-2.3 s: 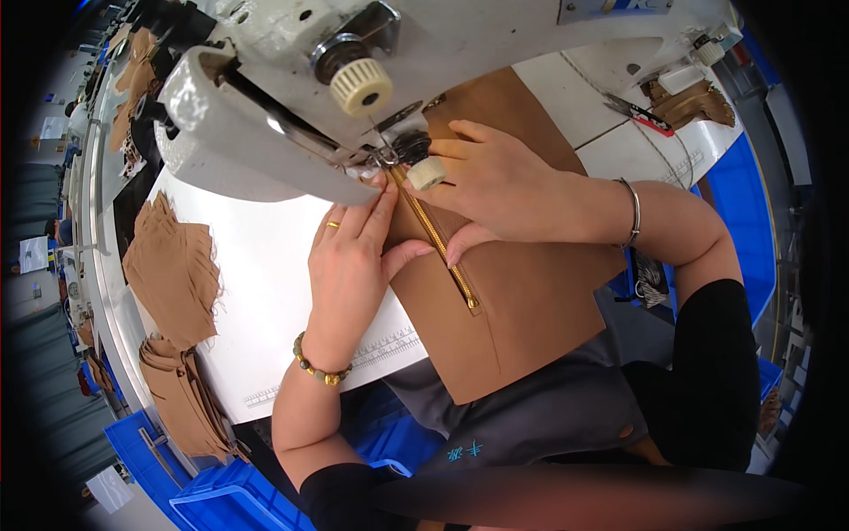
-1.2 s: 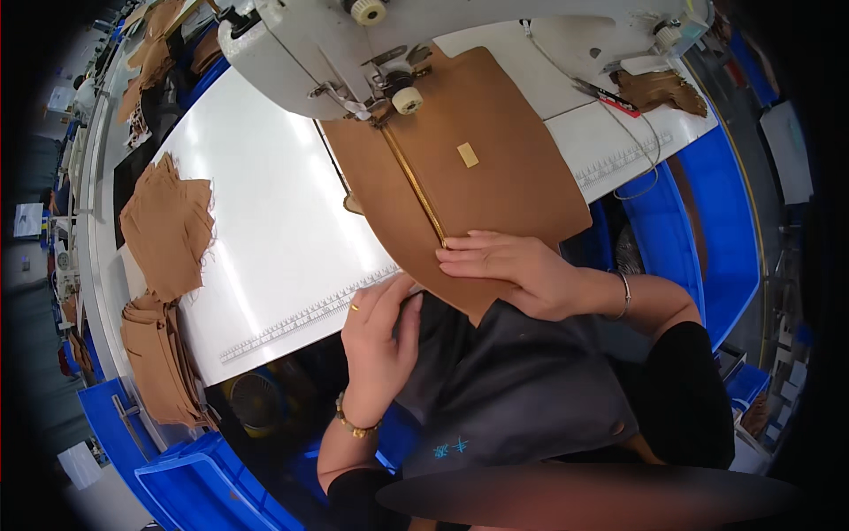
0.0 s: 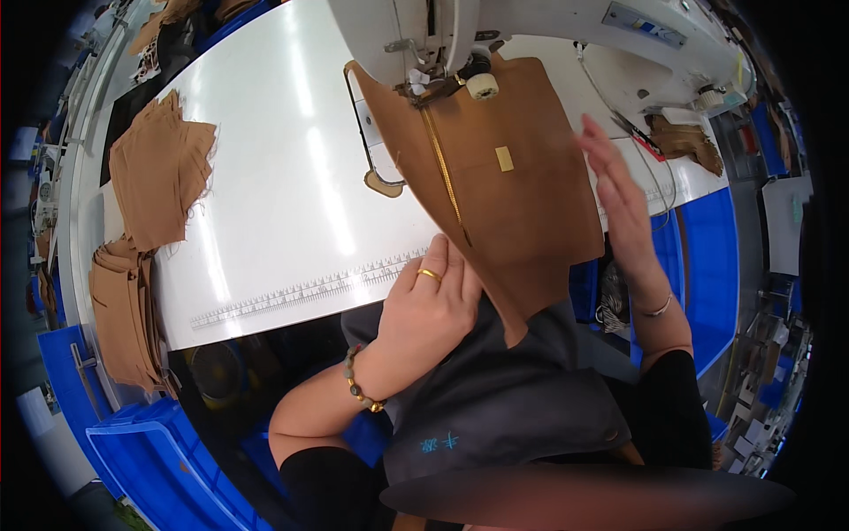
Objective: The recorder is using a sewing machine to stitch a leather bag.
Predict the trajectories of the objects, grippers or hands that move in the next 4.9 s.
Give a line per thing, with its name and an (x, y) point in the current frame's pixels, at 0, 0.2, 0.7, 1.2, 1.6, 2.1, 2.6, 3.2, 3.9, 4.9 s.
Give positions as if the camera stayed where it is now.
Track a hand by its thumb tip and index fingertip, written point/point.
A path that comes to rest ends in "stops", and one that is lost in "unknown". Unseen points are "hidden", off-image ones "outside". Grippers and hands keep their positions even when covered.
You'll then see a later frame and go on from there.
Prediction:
brown leather bag panel with gold zipper: (488, 186) (495, 182) (499, 182) (478, 194) (479, 194) (482, 188) (480, 190) (480, 170) (475, 154) (469, 138)
left hand: (455, 279)/(459, 257) (460, 271)/(458, 259) (462, 274)/(460, 262) (456, 314)/(470, 278) (430, 308)/(440, 285) (447, 268)/(436, 196) (456, 274)/(432, 188) (451, 246)/(425, 160) (434, 200)/(410, 129) (433, 212)/(418, 150)
right hand: (589, 194)/(567, 152) (605, 156)/(582, 140) (538, 211)/(534, 182) (562, 215)/(557, 192) (493, 282)/(460, 253) (479, 294)/(469, 253) (472, 271)/(449, 192) (465, 237)/(447, 164) (448, 188)/(447, 142) (451, 192)/(438, 148)

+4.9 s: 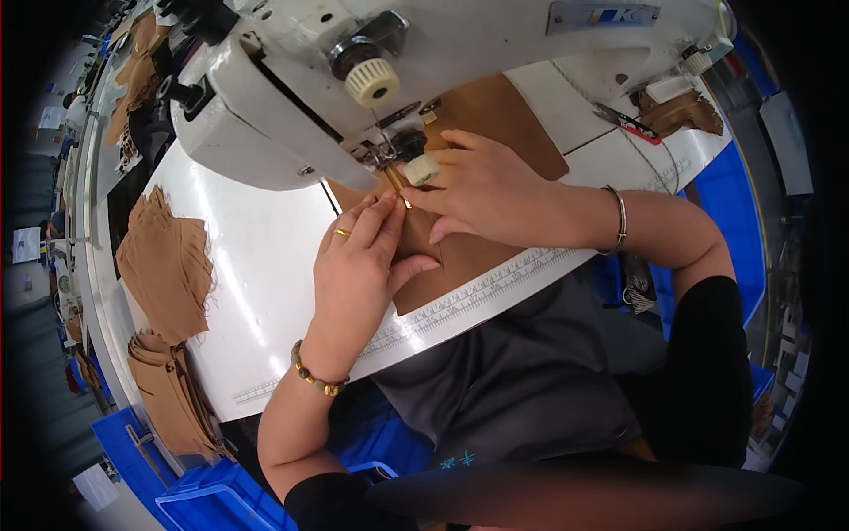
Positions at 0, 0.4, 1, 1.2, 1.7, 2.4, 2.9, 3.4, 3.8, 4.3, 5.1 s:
brown leather bag panel with gold zipper: (444, 179) (438, 170) (438, 171) (442, 183) (428, 172) (426, 163) (427, 161) (451, 161) (456, 158) (457, 158) (457, 150)
left hand: (425, 266)/(396, 207) (415, 234)/(382, 189) (414, 232)/(382, 187) (413, 231)/(383, 186) (421, 241)/(391, 197) (414, 233)/(383, 189) (420, 229)/(383, 185) (421, 220)/(384, 181) stops
right hand: (439, 240)/(415, 198) (424, 212)/(404, 173) (426, 216)/(412, 182) (419, 197)/(411, 173) (429, 230)/(411, 187) (422, 216)/(403, 171) (449, 207)/(439, 167) unknown

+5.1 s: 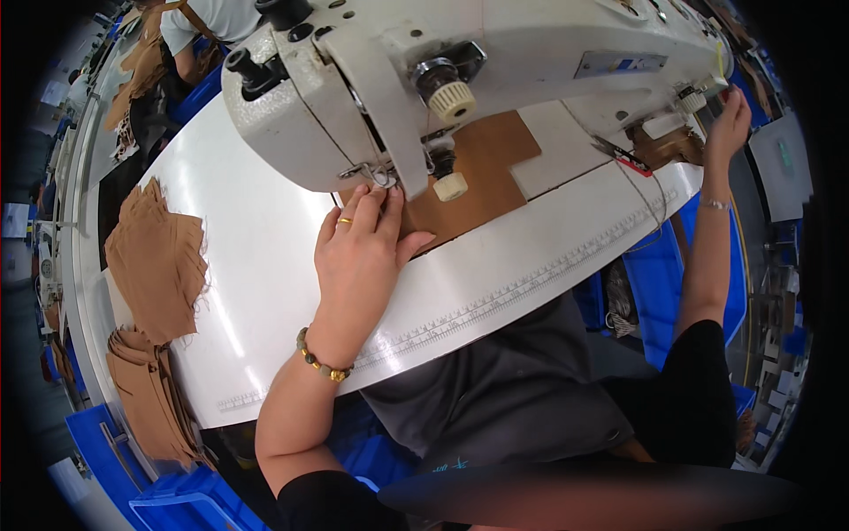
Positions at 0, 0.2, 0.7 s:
left hand: (423, 236)/(391, 194) (422, 235)/(392, 194) (477, 315)/(468, 287)
right hand: (726, 90)/(720, 81) (610, 153)/(609, 135) (519, 248)/(533, 237)

